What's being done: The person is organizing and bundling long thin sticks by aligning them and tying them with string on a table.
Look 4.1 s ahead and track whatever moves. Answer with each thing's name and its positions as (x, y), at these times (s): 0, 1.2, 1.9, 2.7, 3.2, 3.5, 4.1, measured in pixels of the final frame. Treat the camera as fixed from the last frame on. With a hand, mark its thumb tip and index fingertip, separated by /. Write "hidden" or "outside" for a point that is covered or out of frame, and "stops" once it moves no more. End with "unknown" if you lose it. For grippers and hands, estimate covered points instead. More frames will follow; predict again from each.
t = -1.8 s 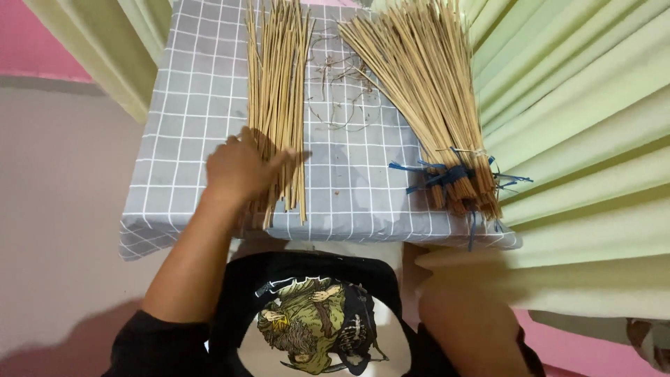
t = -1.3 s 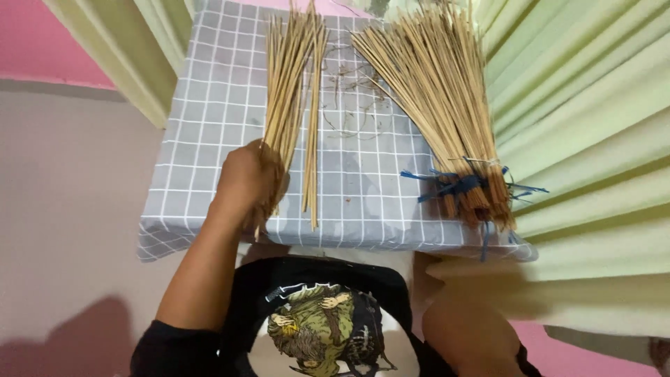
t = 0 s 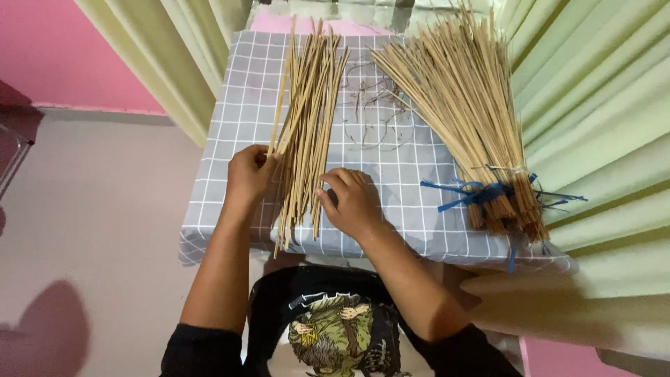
bunch of long thin sticks: (285, 99) (403, 125) (499, 125) (452, 111) (420, 123) (407, 129) (480, 102)
left hand: (276, 161)/(272, 157) (337, 208)/(334, 201) (289, 179)/(277, 179) (263, 174)/(269, 178) (328, 201)/(337, 205) (341, 213)/(345, 211) (309, 198)/(323, 195)
right hand: (320, 193)/(320, 181) (376, 174)/(365, 176) (441, 142)/(429, 150) (398, 169)/(385, 184) (361, 172)/(348, 187) (361, 178)/(355, 182) (419, 142)/(409, 168)

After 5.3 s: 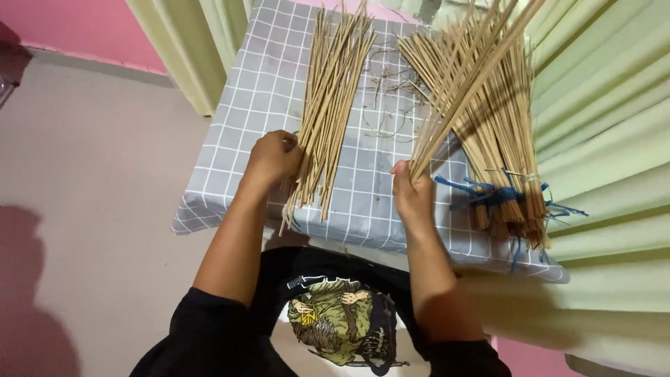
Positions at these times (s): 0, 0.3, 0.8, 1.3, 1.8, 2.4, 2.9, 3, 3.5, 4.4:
bunch of long thin sticks: (466, 89) (467, 96) (456, 112) (480, 115) (514, 90) (470, 83) (482, 116) (478, 115) (479, 112) (512, 132)
left hand: (297, 152)/(292, 148) (278, 149)/(276, 148) (360, 197)/(361, 187) (368, 213)/(363, 202) (313, 165)/(301, 164) (269, 153)/(267, 156) (359, 195)/(363, 194) (367, 198)/(372, 202) (351, 191)/(359, 195) (364, 212)/(365, 195)
right hand: (401, 163)/(390, 175) (406, 162)/(391, 175) (380, 167)/(364, 166) (386, 175)/(376, 181) (421, 152)/(406, 162) (406, 162)/(391, 173) (398, 165)/(384, 164) (396, 166)/(382, 175) (400, 162)/(390, 158) (429, 150)/(424, 152)

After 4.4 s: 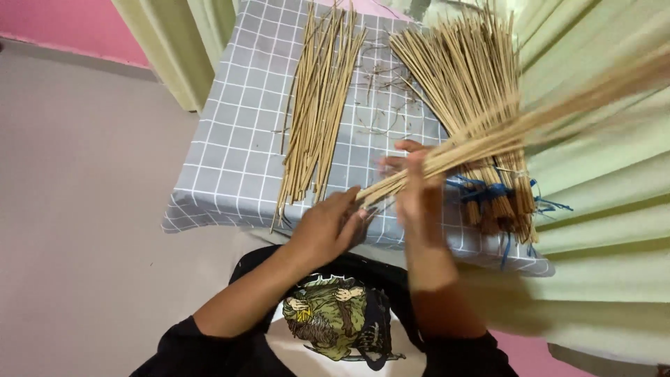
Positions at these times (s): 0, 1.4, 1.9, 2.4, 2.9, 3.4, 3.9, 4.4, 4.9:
bunch of long thin sticks: (502, 131) (449, 106) (454, 97) (467, 116) (488, 126) (440, 114) (350, 119) (271, 109) (285, 112)
left hand: (359, 208)/(359, 191) (282, 113)/(275, 108) (277, 90)/(269, 97) (381, 177)/(375, 192) (371, 241)/(370, 224) (376, 211)/(362, 178) (367, 145)/(363, 154) (331, 137)/(328, 167) (364, 169)/(357, 201)
right hand: (422, 147)/(417, 149) (403, 155)/(387, 169) (402, 156)/(388, 171) (393, 164)/(382, 161) (442, 141)/(431, 131) (390, 155)/(381, 167) (329, 235)/(334, 234) (346, 231)/(343, 228) (403, 201)/(373, 195)

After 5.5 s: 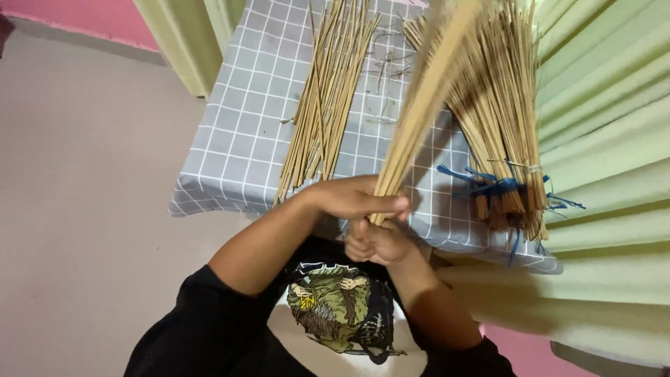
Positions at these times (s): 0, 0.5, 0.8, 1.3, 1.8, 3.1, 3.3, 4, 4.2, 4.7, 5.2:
bunch of long thin sticks: (421, 110) (461, 90) (453, 94) (445, 93) (383, 98) (351, 72) (371, 77) (386, 74) (367, 61) (373, 67) (315, 53)
left hand: (404, 204)/(401, 215) (309, 107)/(294, 107) (292, 97)/(286, 96) (308, 68)/(319, 84) (385, 99)/(375, 125) (411, 97)/(393, 95) (421, 139)/(396, 148) (411, 138)/(400, 160) (404, 130)/(406, 157) (411, 161)/(411, 164) (390, 144)/(377, 153)
right hand: (365, 219)/(372, 240) (410, 154)/(407, 179) (405, 152)/(403, 177) (393, 159)/(372, 163) (341, 202)/(325, 202) (401, 166)/(377, 156) (388, 159)/(384, 170) (394, 167)/(376, 158) (388, 178)/(392, 143) (367, 193)/(364, 192) (358, 196)/(383, 213)

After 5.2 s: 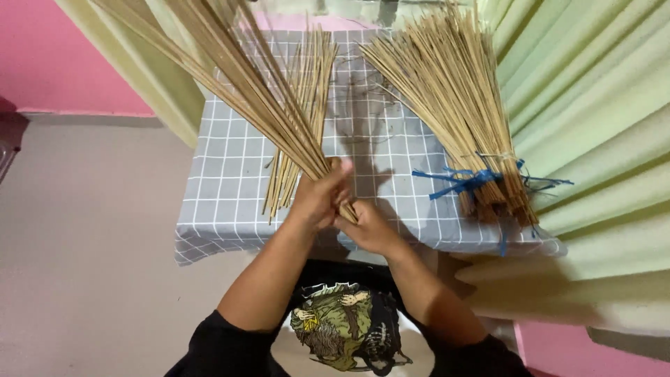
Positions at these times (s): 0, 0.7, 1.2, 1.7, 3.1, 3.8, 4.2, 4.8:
bunch of long thin sticks: (262, 105) (264, 109) (211, 118) (212, 130) (413, 107) (403, 98) (411, 98) (426, 92)
left hand: (347, 168)/(340, 178) (324, 152)/(327, 179) (304, 163)/(313, 191) (300, 164)/(303, 199) (301, 165)/(273, 158) (402, 204)/(389, 211) (349, 210)/(351, 211) (357, 200)/(361, 194)
right hand: (332, 221)/(358, 233) (330, 223)/(340, 231) (333, 229)/(334, 224) (330, 228)/(330, 214) (368, 178)/(374, 205) (380, 176)/(376, 182) (374, 173)/(375, 195) (368, 175)/(368, 181)

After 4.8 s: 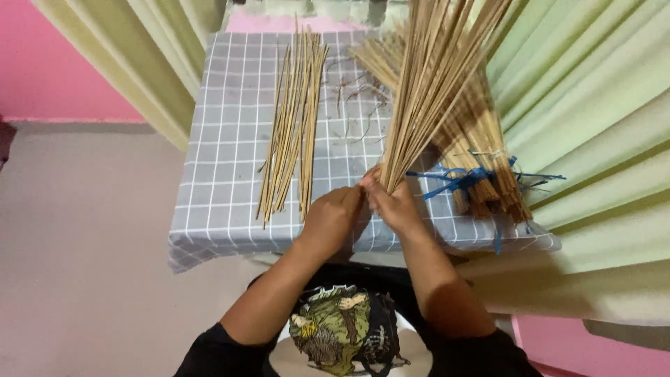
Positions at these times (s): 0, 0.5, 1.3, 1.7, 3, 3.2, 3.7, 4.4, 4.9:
bunch of long thin sticks: (424, 89) (438, 94) (402, 90) (411, 86) (375, 111) (386, 114) (324, 108) (292, 123) (332, 109)
left hand: (355, 198)/(359, 192) (280, 173)/(268, 175) (268, 168)/(265, 173) (286, 165)/(301, 175) (339, 185)/(350, 163) (345, 208)/(355, 177) (363, 181)/(364, 189) (335, 148)/(338, 173) (367, 169)/(363, 194)
right hand: (366, 173)/(366, 179) (380, 163)/(382, 188) (372, 171)/(375, 194) (366, 173)/(362, 179) (340, 209)/(339, 216) (339, 218)/(339, 234) (330, 230)/(328, 233) (363, 176)/(350, 197) (372, 179)/(353, 181)

